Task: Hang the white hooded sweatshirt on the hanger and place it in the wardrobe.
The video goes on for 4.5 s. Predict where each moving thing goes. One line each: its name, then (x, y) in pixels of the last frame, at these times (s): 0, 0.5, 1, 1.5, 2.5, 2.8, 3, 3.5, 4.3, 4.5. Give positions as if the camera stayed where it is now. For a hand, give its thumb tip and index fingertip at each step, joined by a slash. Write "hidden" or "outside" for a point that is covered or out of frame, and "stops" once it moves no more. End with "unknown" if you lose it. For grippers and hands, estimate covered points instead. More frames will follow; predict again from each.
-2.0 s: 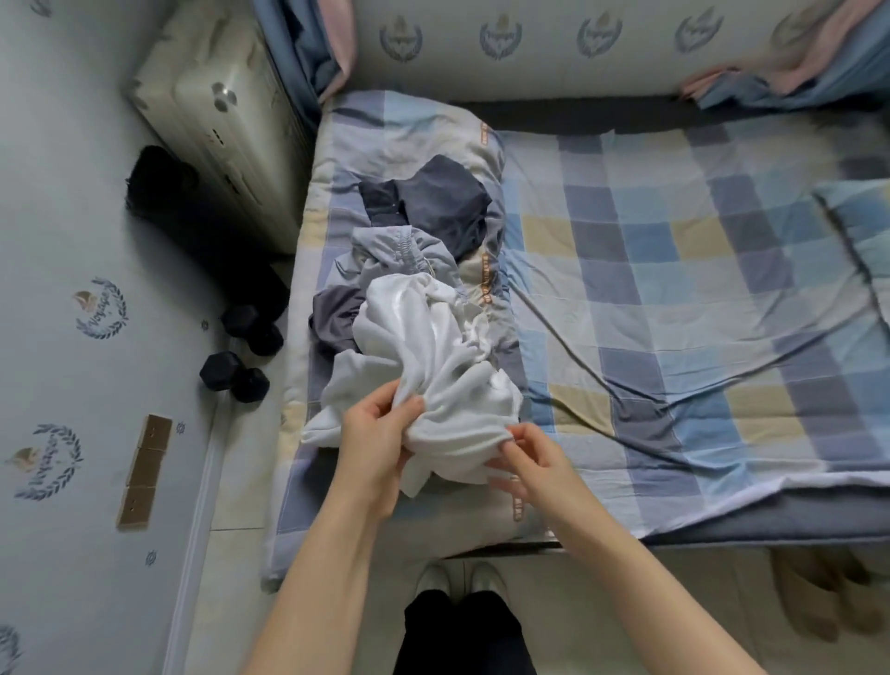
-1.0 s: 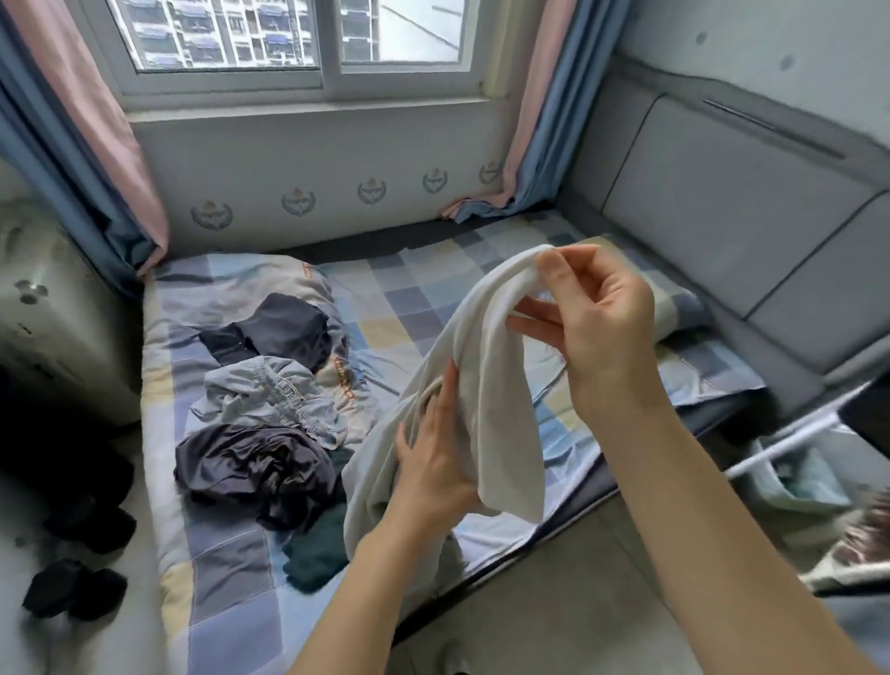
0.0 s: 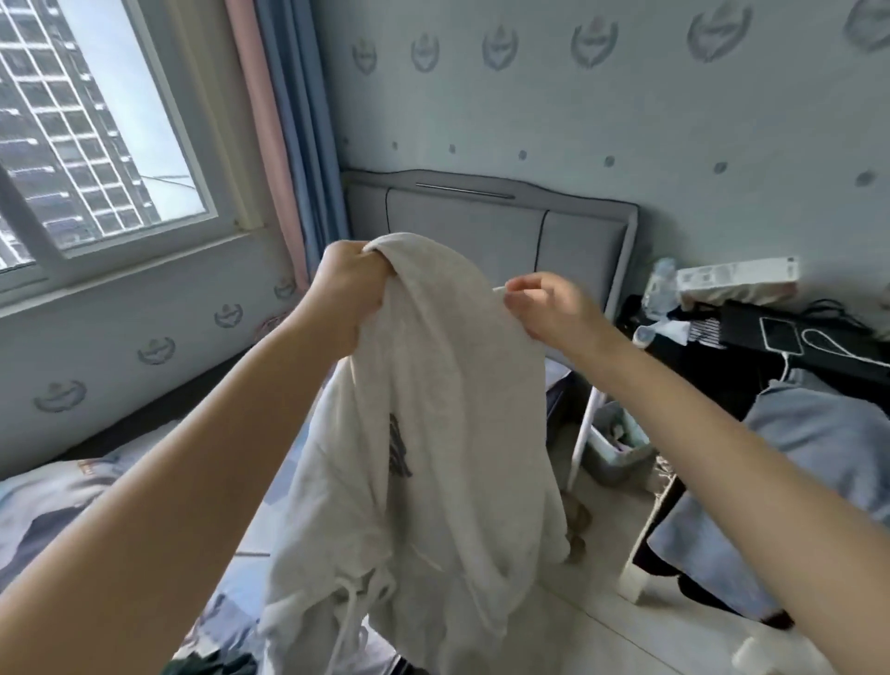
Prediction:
white hooded sweatshirt: (424, 459) (568, 419) (695, 368) (745, 363) outside outside outside outside outside outside
left hand: (386, 261)/(398, 271) (568, 224)/(565, 229) (742, 319)/(744, 280) (724, 247)/(733, 249) outside outside outside outside outside outside
right hand: (499, 295)/(502, 290) (561, 420)/(581, 389) (776, 264)/(774, 274) outside outside outside outside outside outside outside

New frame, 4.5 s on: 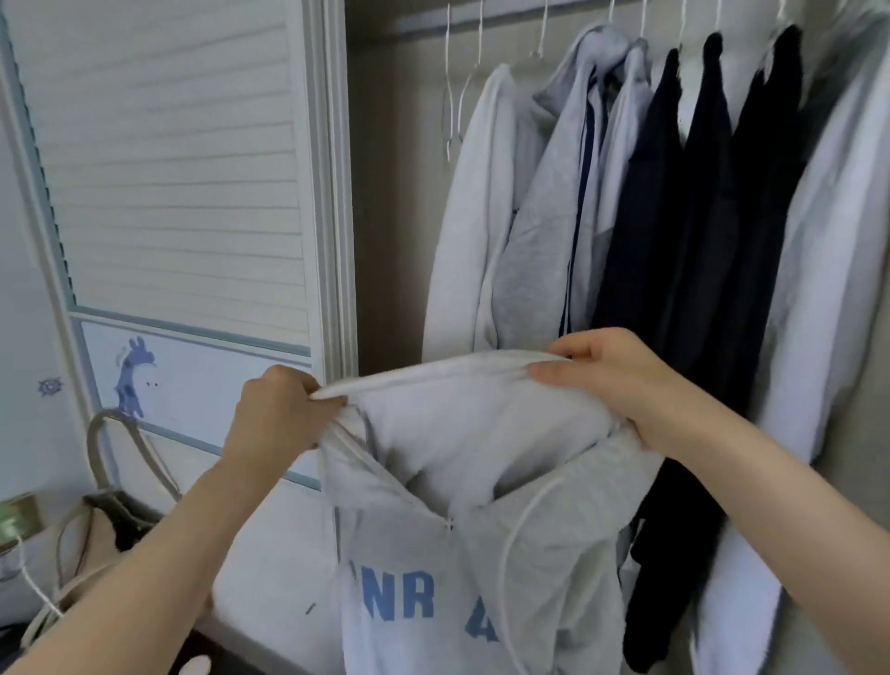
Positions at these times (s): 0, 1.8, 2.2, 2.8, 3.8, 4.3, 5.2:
white hooded sweatshirt: (487, 522) (371, 348) (372, 371) (393, 489) (507, 503) (526, 483) (434, 513)
white wire hanger: (467, 90) (473, 109) (490, 106) (507, 265) (592, 410) (616, 393) (493, 362)
left hand: (335, 397)/(323, 417) (369, 256)/(349, 285) (360, 265)/(342, 298) (377, 335)/(369, 358) (491, 315)/(505, 317) (550, 298)/(520, 323) (403, 295)/(331, 339)
right hand: (525, 368)/(531, 378) (476, 97)/(476, 97) (486, 79)/(482, 92) (517, 231)/(517, 254) (654, 442)/(656, 490) (633, 450)/(620, 496) (568, 502)/(564, 491)

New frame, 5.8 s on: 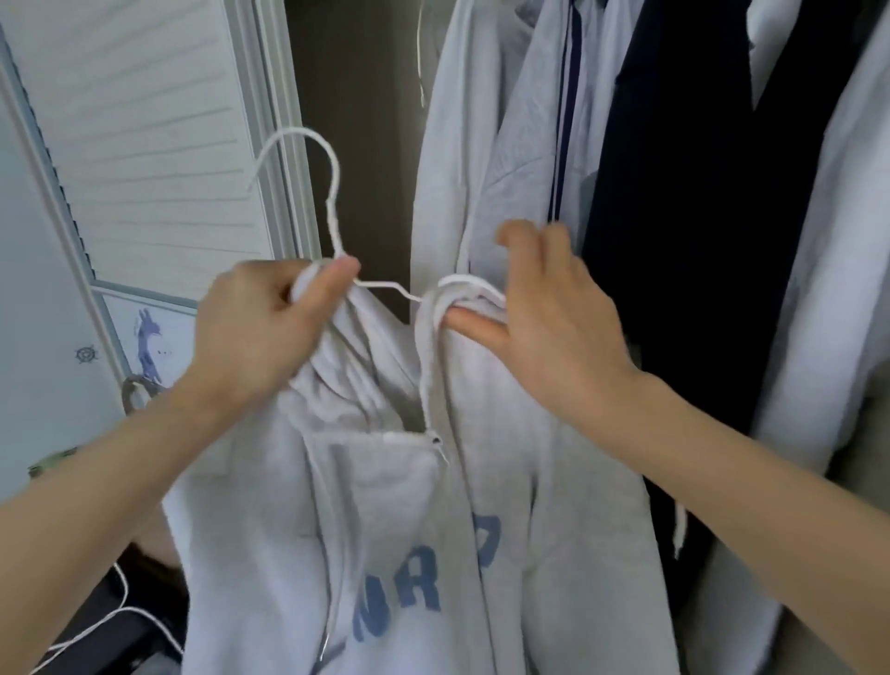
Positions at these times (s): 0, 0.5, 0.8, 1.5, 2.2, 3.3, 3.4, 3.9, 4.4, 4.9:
white hooded sweatshirt: (417, 501) (380, 498) (409, 453) (428, 439) (375, 405) (403, 245) (408, 239) (426, 199) (433, 179) (422, 205)
white wire hanger: (359, 287) (394, 259) (466, 239) (475, 255) (394, 223) outside (482, 1) outside outside outside
left hand: (352, 263)/(303, 314) (382, 271)/(352, 312) (265, 292)/(245, 334) (325, 301)/(316, 307) (294, 241)/(253, 285) (411, 60)/(433, 75) (415, 35)/(435, 58) (423, 156)/(398, 72) (401, 166)/(394, 81) (407, 209)/(388, 154)
right hand: (439, 303)/(494, 250) (410, 307)/(411, 330) (483, 254)/(473, 260) (509, 261)/(496, 258) (498, 310)/(489, 318) (373, 34)/(388, 52) (401, 38)/(416, 44) outside outside (396, 119)/(406, 44)

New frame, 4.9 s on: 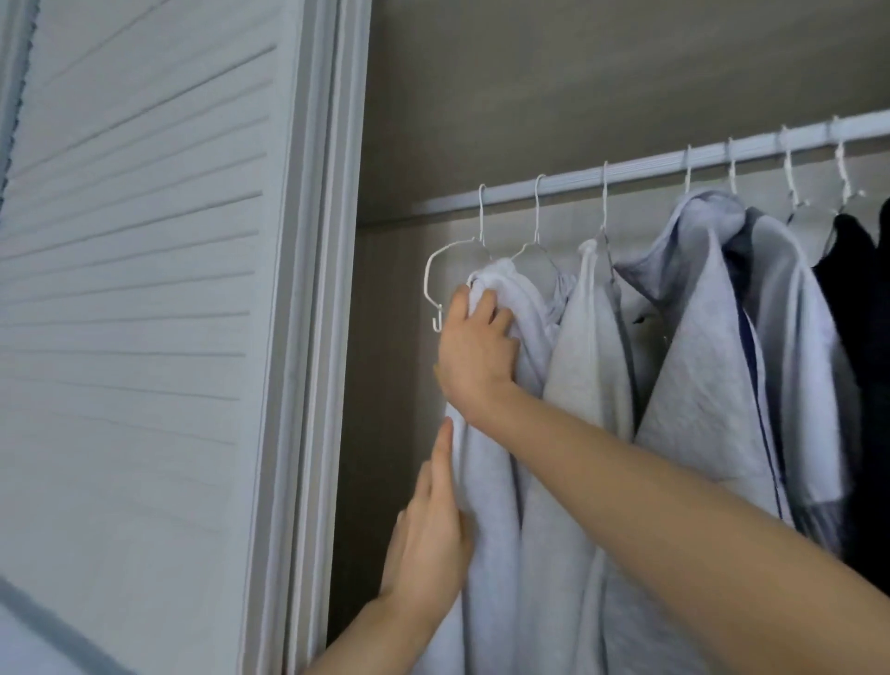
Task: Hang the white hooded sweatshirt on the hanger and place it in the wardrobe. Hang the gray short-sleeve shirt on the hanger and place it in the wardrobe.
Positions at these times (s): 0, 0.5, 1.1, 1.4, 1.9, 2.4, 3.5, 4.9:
white hooded sweatshirt: (487, 480) (474, 603) hidden hidden hidden hidden hidden hidden
left hand: (466, 485)/(455, 416) (443, 604)/(429, 507) outside unknown
right hand: (448, 360)/(472, 288) (450, 451)/(464, 374) outside unknown

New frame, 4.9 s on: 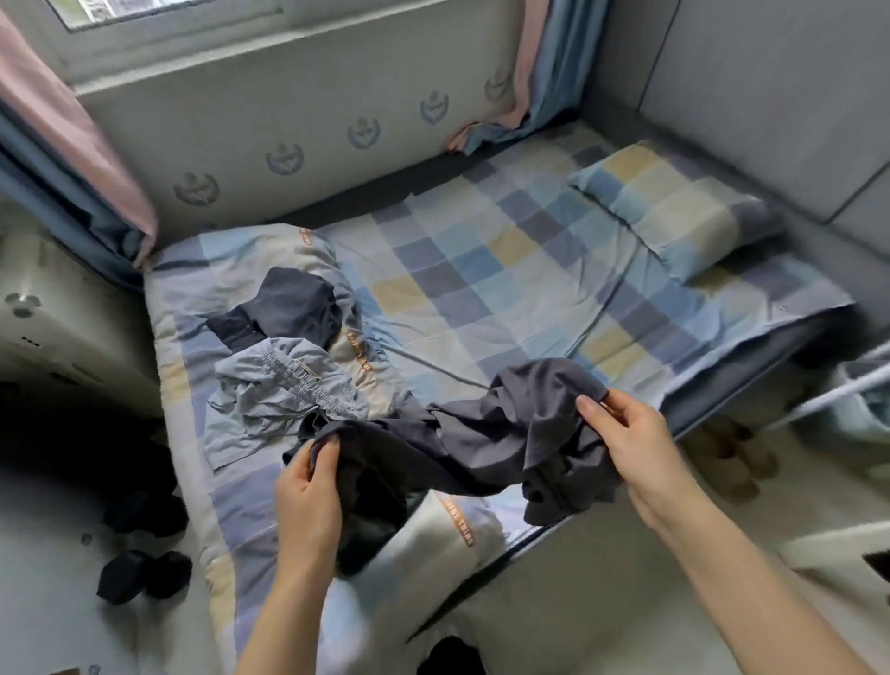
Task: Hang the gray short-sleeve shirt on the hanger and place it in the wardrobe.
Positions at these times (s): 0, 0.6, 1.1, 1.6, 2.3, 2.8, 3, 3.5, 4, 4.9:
gray short-sleeve shirt: (480, 438) outside outside outside hidden outside hidden hidden hidden outside
left hand: (331, 437)/(352, 438) outside unknown
right hand: (578, 399)/(565, 394) outside unknown

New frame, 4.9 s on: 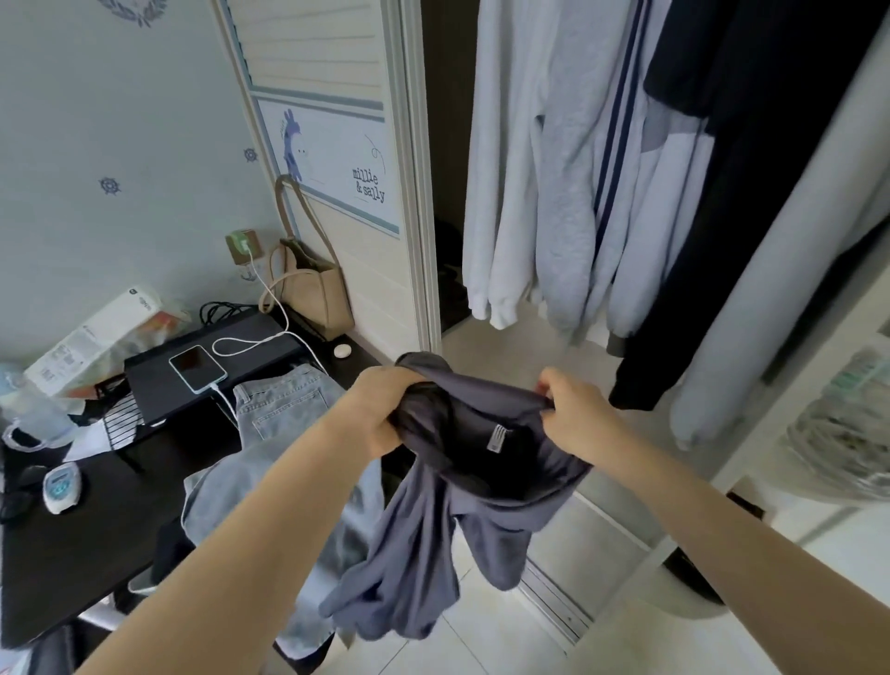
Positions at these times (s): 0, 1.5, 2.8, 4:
gray short-sleeve shirt: (459, 487) (389, 218) (374, 82) (372, 205)
left hand: (433, 379)/(436, 382) (324, 142)/(338, 148) outside (372, 66)/(371, 91)
right hand: (550, 406)/(543, 397) (449, 155)/(436, 139) outside outside

